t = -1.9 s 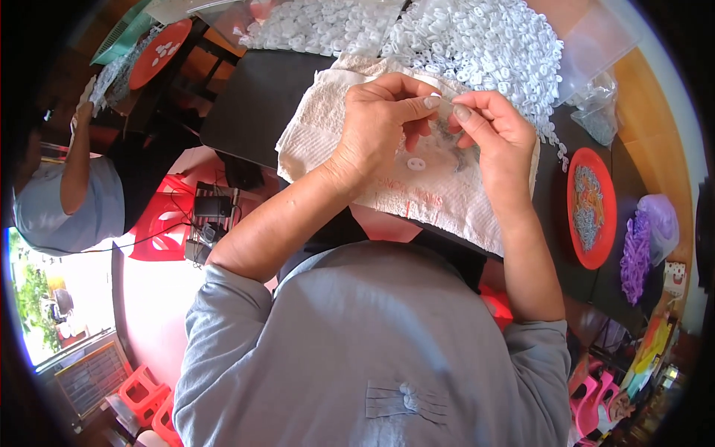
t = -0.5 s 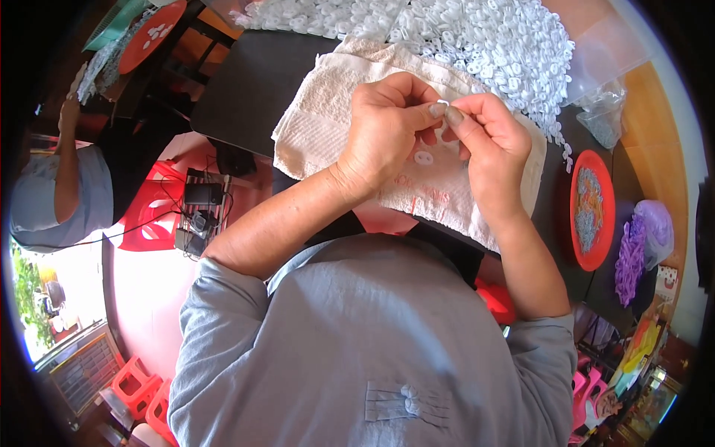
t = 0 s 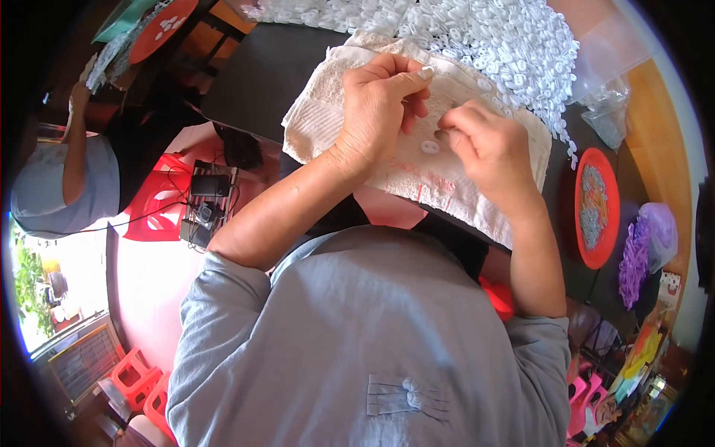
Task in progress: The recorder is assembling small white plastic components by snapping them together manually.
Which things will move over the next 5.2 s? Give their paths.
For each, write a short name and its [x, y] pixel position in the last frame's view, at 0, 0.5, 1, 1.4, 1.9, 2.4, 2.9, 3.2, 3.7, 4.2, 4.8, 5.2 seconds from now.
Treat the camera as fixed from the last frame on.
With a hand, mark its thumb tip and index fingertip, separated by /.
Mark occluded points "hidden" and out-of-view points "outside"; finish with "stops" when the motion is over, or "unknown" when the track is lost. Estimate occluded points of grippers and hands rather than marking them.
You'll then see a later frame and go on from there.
white plastic clip half: [427, 70] [428, 74] [428, 73] [427, 71] [428, 72] [430, 72] [430, 75] [442, 78] [453, 82] [453, 90] [448, 90] [457, 96]
white plastic clip half: [430, 146] hidden hidden hidden hidden [449, 144] [460, 94] [467, 87] [472, 89] [464, 89] stops
left hand: [423, 71]/[423, 76] [423, 76]/[421, 79] [424, 77]/[420, 79] [422, 74]/[420, 78] [425, 75]/[422, 79] [427, 77]/[423, 80] [427, 79]/[424, 81] [439, 83]/[435, 88] [448, 84]/[444, 90] [454, 92]/[449, 98] [452, 92]/[447, 99] [457, 101]/[450, 106]
right hand: [455, 131]/[452, 123] [442, 140]/[440, 136] [459, 148]/[455, 150] [444, 145]/[432, 141] [461, 136]/[453, 132] [469, 140]/[455, 137] [463, 92]/[463, 96] [472, 86]/[466, 88] [478, 87]/[473, 93] [469, 90]/[464, 94] [464, 90]/[458, 97] [471, 89]/[466, 98]

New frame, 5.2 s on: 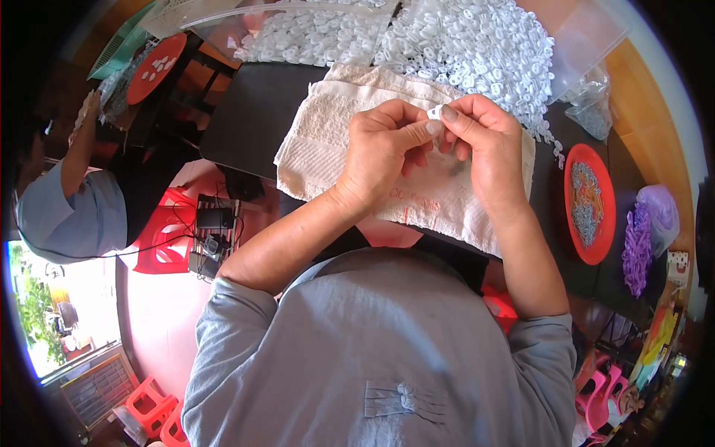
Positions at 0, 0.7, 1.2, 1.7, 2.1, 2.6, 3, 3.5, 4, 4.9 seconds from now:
white plastic clip half: [433, 117] [428, 114] [399, 99] [411, 108] [446, 132] [391, 19] hidden hidden hidden hidden
white plastic clip half: [436, 113] [430, 114] [399, 99] [411, 108] [446, 131] [391, 19] hidden hidden hidden hidden
handful of white plastic pieces: hidden hidden hidden hidden hidden hidden hidden [485, 88] [482, 75] [455, 116]
left hand: [433, 122]/[428, 128] [426, 120]/[424, 127] [395, 100]/[398, 106] [404, 112]/[410, 108] [445, 149]/[446, 123] [391, 31]/[374, 24] [444, 67]/[448, 48] [459, 92]/[430, 48] [469, 90]/[471, 46] [432, 122]/[445, 84]
right hand: [445, 109]/[442, 118] [439, 113]/[442, 124] [432, 158]/[427, 155] [434, 144]/[435, 142] [453, 122]/[453, 139] [468, 111]/[473, 114] [484, 118]/[486, 108] [522, 113]/[539, 106] [490, 79]/[488, 62] [497, 118]/[489, 84]

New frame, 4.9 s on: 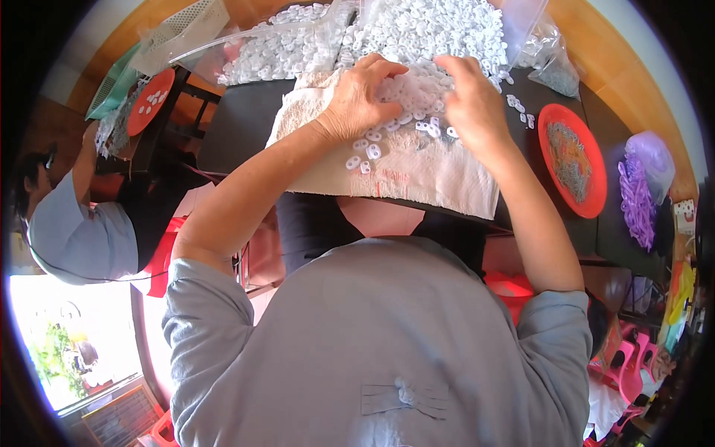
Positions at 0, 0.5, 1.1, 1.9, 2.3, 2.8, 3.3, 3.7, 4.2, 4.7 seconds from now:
handful of white plastic pieces: [416, 98] [451, 103] [468, 103] [480, 113] [485, 131] [437, 112] stops
left hand: [395, 108]/[401, 73] [428, 102]/[435, 76] [451, 102]/[453, 78] [458, 100]/[454, 76] [458, 100]/[447, 74] [447, 74]/[440, 62] [430, 59]/[429, 59] [438, 67]/[433, 68] [441, 72]/[432, 69] [442, 80]/[438, 80]
right hand: [455, 92]/[441, 63] [495, 117]/[481, 98] [511, 128]/[500, 107] [513, 119]/[503, 104] [508, 124]/[503, 110] [513, 116]/[510, 113] [499, 126]/[486, 119] [477, 128]/[469, 122] [469, 131]/[464, 126] [478, 122]/[475, 119]

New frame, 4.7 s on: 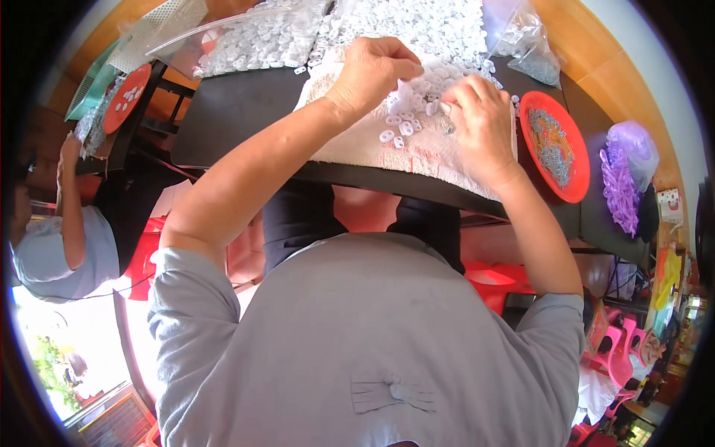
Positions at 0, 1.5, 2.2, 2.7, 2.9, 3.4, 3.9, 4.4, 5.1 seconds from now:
white plastic clip half: hidden hidden hidden hidden [410, 111] [412, 83] [412, 78] [417, 81] [416, 84]
left hand: [418, 63]/[414, 64] [380, 127]/[381, 117] [397, 143]/[395, 137] [403, 150]/[401, 144] [404, 123]/[404, 122] [407, 84]/[406, 87] [413, 81]/[410, 83] [416, 85]/[413, 85] [415, 86]/[413, 88]
right hand: [455, 106]/[452, 103] [421, 98]/[424, 95] [421, 99]/[423, 95] [422, 98]/[423, 95] [426, 93]/[425, 89] [428, 87]/[426, 85] stops

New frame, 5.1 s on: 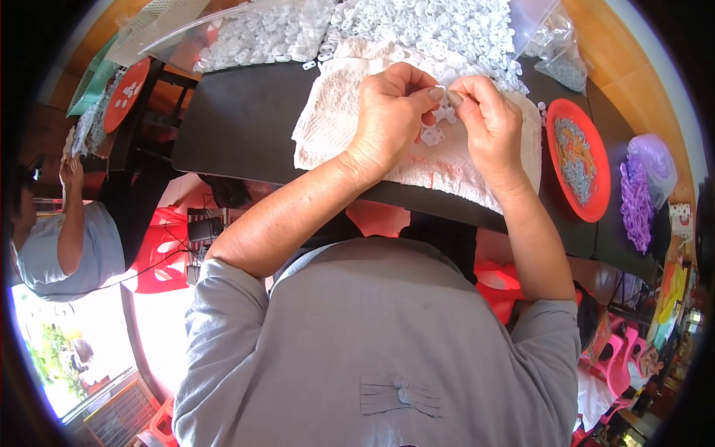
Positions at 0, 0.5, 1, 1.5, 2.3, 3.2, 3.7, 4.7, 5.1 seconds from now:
white plastic clip half: [440, 88] [440, 87] [436, 91] [437, 92] [412, 72] [433, 80] [446, 93] [448, 102] [454, 98]
white plastic clip half: hidden hidden hidden hidden [436, 112] [450, 79] [448, 82] [452, 98] [457, 96]
left hand: [439, 91]/[436, 92] [441, 90]/[438, 91] [436, 95]/[430, 95] [439, 98]/[434, 98] [407, 74]/[406, 77] [431, 83]/[428, 89] [448, 94]/[440, 90] [451, 106]/[443, 111] [450, 100]/[445, 111]
right hand: [454, 93]/[455, 92] [450, 89]/[446, 92] [452, 93]/[451, 92] [445, 97]/[446, 102] [454, 111]/[442, 105] [458, 79]/[449, 83] [462, 81]/[452, 86] [456, 101]/[453, 111] [465, 95]/[460, 111]

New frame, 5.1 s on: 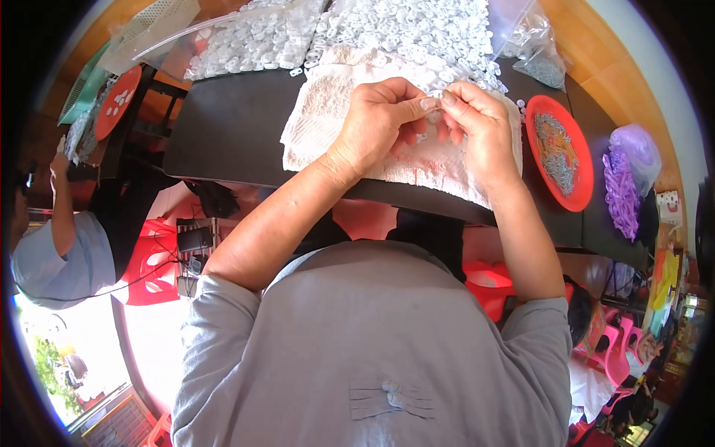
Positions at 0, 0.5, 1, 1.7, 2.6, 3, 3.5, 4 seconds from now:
white plastic clip half: [435, 97] [419, 89] [427, 89] [431, 93] [456, 137] [449, 139] hidden hidden
white plastic clip half: [437, 95] [419, 89] [427, 89] [431, 93] [457, 136] [449, 138] hidden hidden
left hand: [430, 99]/[426, 110] [416, 91]/[413, 100] [420, 89]/[420, 99] [422, 97]/[421, 101] [448, 150]/[450, 129] [447, 152]/[444, 131] outside [450, 128]/[455, 123]
right hand: [445, 94]/[441, 110] [448, 140]/[452, 137] [445, 142]/[443, 138] [450, 138]/[450, 136] [466, 127]/[461, 143] [459, 129]/[452, 142] [492, 116]/[485, 126] [479, 120]/[480, 122]

